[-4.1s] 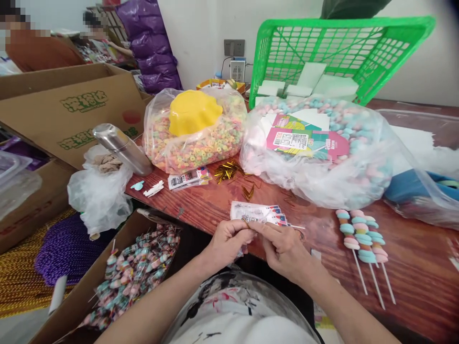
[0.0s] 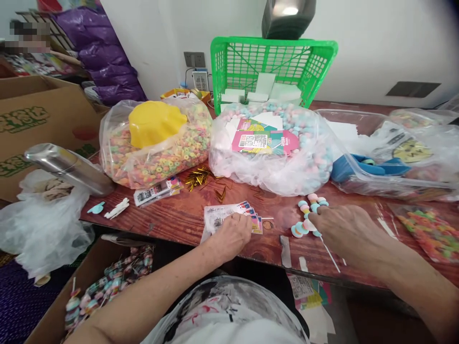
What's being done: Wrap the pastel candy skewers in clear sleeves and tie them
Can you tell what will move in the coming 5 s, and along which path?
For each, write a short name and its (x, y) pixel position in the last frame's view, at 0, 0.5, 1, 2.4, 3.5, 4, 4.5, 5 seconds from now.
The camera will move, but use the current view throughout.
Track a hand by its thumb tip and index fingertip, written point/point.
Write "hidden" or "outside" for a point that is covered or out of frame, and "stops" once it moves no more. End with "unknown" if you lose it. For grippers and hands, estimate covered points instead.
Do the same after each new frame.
pastel candy skewer: (305, 227) (320, 237) (312, 236) hidden (276, 233) (268, 238) (258, 237) (248, 231)
left hand: (241, 230)/(246, 226) (234, 224)/(236, 228) (231, 229)/(235, 231) (232, 218)/(234, 222) (232, 225)/(234, 226) (233, 225)/(235, 226) (235, 226)/(236, 230) (236, 234)/(236, 221)
right hand: (328, 223)/(317, 225) (344, 230)/(335, 236) (354, 238)/(343, 242) unknown

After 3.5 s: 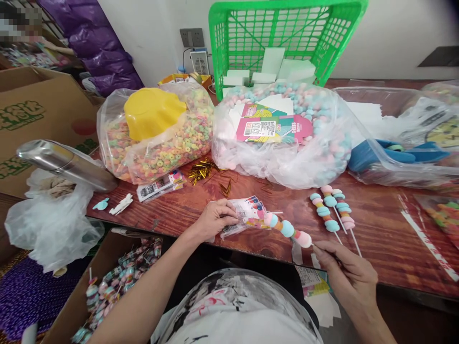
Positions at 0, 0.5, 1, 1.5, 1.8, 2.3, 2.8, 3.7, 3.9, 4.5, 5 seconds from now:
pastel candy skewer: (285, 228) (277, 234) (266, 232) (256, 227) (251, 234) (241, 224) (238, 229) (203, 241) (234, 233) (221, 226) (229, 249)
clear printed sleeve: (240, 220) (239, 221) (241, 221) (236, 221) (244, 233) (237, 224) (234, 228) (203, 241) (237, 232) (225, 222) (229, 255)
left hand: (239, 221)/(241, 222) (239, 221)/(241, 222) (241, 221)/(243, 226) (243, 230)/(242, 217) (242, 237)/(243, 235) (248, 233)/(238, 226) (248, 239)/(236, 236) (249, 241)/(247, 239) (246, 244)/(248, 223) (225, 212)/(226, 216) (231, 223)/(235, 238)
right hand: (316, 252)/(313, 248) (311, 255)/(305, 252) (305, 249)/(292, 244) (299, 243)/(284, 237) (285, 238)/(267, 236) (278, 225)/(269, 233) (266, 235)/(258, 239) (259, 239)/(251, 244) (273, 223)/(266, 233) (247, 214)/(246, 203) (236, 224)/(229, 222)

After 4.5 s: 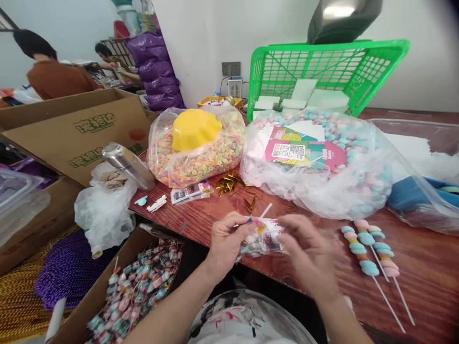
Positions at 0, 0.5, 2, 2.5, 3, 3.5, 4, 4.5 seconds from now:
pastel candy skewer: (252, 239) (260, 264) (234, 253) (201, 249) (206, 248) (216, 254) (214, 264) (224, 267)
clear printed sleeve: (256, 236) (260, 270) (234, 253) (199, 252) (204, 252) (214, 258) (212, 269) (222, 271)
left hand: (258, 226)/(257, 230) (264, 238)/(265, 254) (237, 256)/(234, 268) (213, 230)/(214, 242) (217, 229)/(219, 242) (229, 231)/(231, 243) (227, 241)/(229, 253) (239, 241)/(235, 256)
right hand: (279, 232)/(279, 221) (267, 240)/(263, 237) (244, 250)/(244, 260) (247, 191)/(246, 196) (262, 195)/(258, 197) (270, 199)/(267, 203) (263, 205)/(262, 209) (246, 242)/(231, 237)

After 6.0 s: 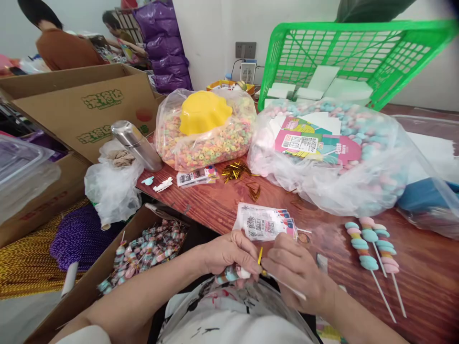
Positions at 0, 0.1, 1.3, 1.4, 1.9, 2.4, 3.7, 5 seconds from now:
pastel candy skewer: (235, 274) (234, 278) (273, 274) (281, 264) (250, 233) hidden hidden hidden
pastel candy skewer: (361, 246) (361, 246) (361, 246) (361, 246) (361, 246) (361, 246) hidden (365, 261)
clear printed sleeve: (231, 275) (229, 279) (274, 277) (283, 268) (250, 234) hidden hidden hidden
gold twist tie: (260, 257) (261, 263) (266, 215) (266, 211) (250, 222) hidden hidden hidden
left hand: (265, 273)/(258, 274) (264, 283)/(256, 280) (274, 214)/(279, 208) (266, 212)/(266, 184) (248, 231)/(256, 231) (168, 238)/(172, 238) (267, 229)/(269, 232) (265, 226)/(266, 233)
right hand: (279, 272)/(260, 273) (280, 283)/(258, 280) (269, 220)/(273, 235) (272, 216)/(275, 229) (254, 225)/(258, 235) (268, 252)/(258, 250) unknown

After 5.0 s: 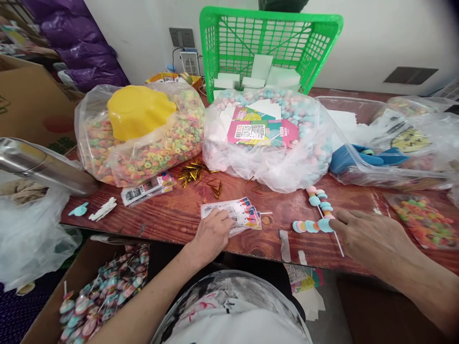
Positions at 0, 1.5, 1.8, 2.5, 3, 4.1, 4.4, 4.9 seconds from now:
pastel candy skewer: (313, 226) (268, 230) (261, 229) (246, 225) (238, 233) (229, 233) (229, 233) (226, 236)
clear printed sleeve: (237, 219) (231, 220) (231, 221) (234, 221) (239, 232) (232, 231) (230, 229) (224, 241)
left hand: (230, 224)/(232, 230) (233, 222)/(231, 224) (234, 223)/(230, 226) (238, 226)/(235, 221) (238, 234)/(237, 233) (245, 230)/(243, 238) (241, 223)/(242, 231) (226, 222)/(234, 208)
right hand: (348, 227)/(339, 232) (300, 247)/(293, 244) (297, 243)/(284, 239) (276, 235)/(263, 231) (260, 239)/(247, 241) (258, 222)/(251, 225) (245, 221)/(242, 222) (233, 225)/(230, 227)

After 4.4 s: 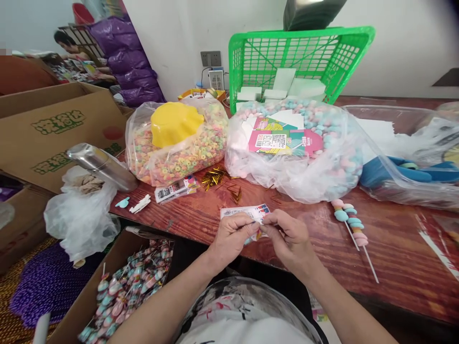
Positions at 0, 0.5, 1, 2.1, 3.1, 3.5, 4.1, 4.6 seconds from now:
pastel candy skewer: (250, 235) (247, 237) (243, 252) (229, 247) (181, 237) (178, 240) (178, 247) (186, 248)
clear printed sleeve: (252, 229) (247, 238) (243, 258) (229, 247) (180, 239) (176, 245) (177, 253) (184, 253)
bunch of gold twist ties: hidden hidden hidden (208, 177) (211, 176) (215, 198) (219, 197) (230, 195)
left hand: (262, 226)/(262, 235) (248, 223)/(255, 211) (243, 237)/(251, 248) (231, 252)/(233, 261) (188, 221)/(193, 229) (186, 220)/(191, 226) (185, 226)/(188, 230) (194, 226)/(197, 231)
right hand: (266, 225)/(263, 226) (254, 228)/(251, 230) (249, 235)/(242, 234) (237, 240)/(239, 252) (226, 187)/(228, 193) (232, 185)/(229, 189) (228, 204)/(219, 205) (235, 186)/(230, 188)

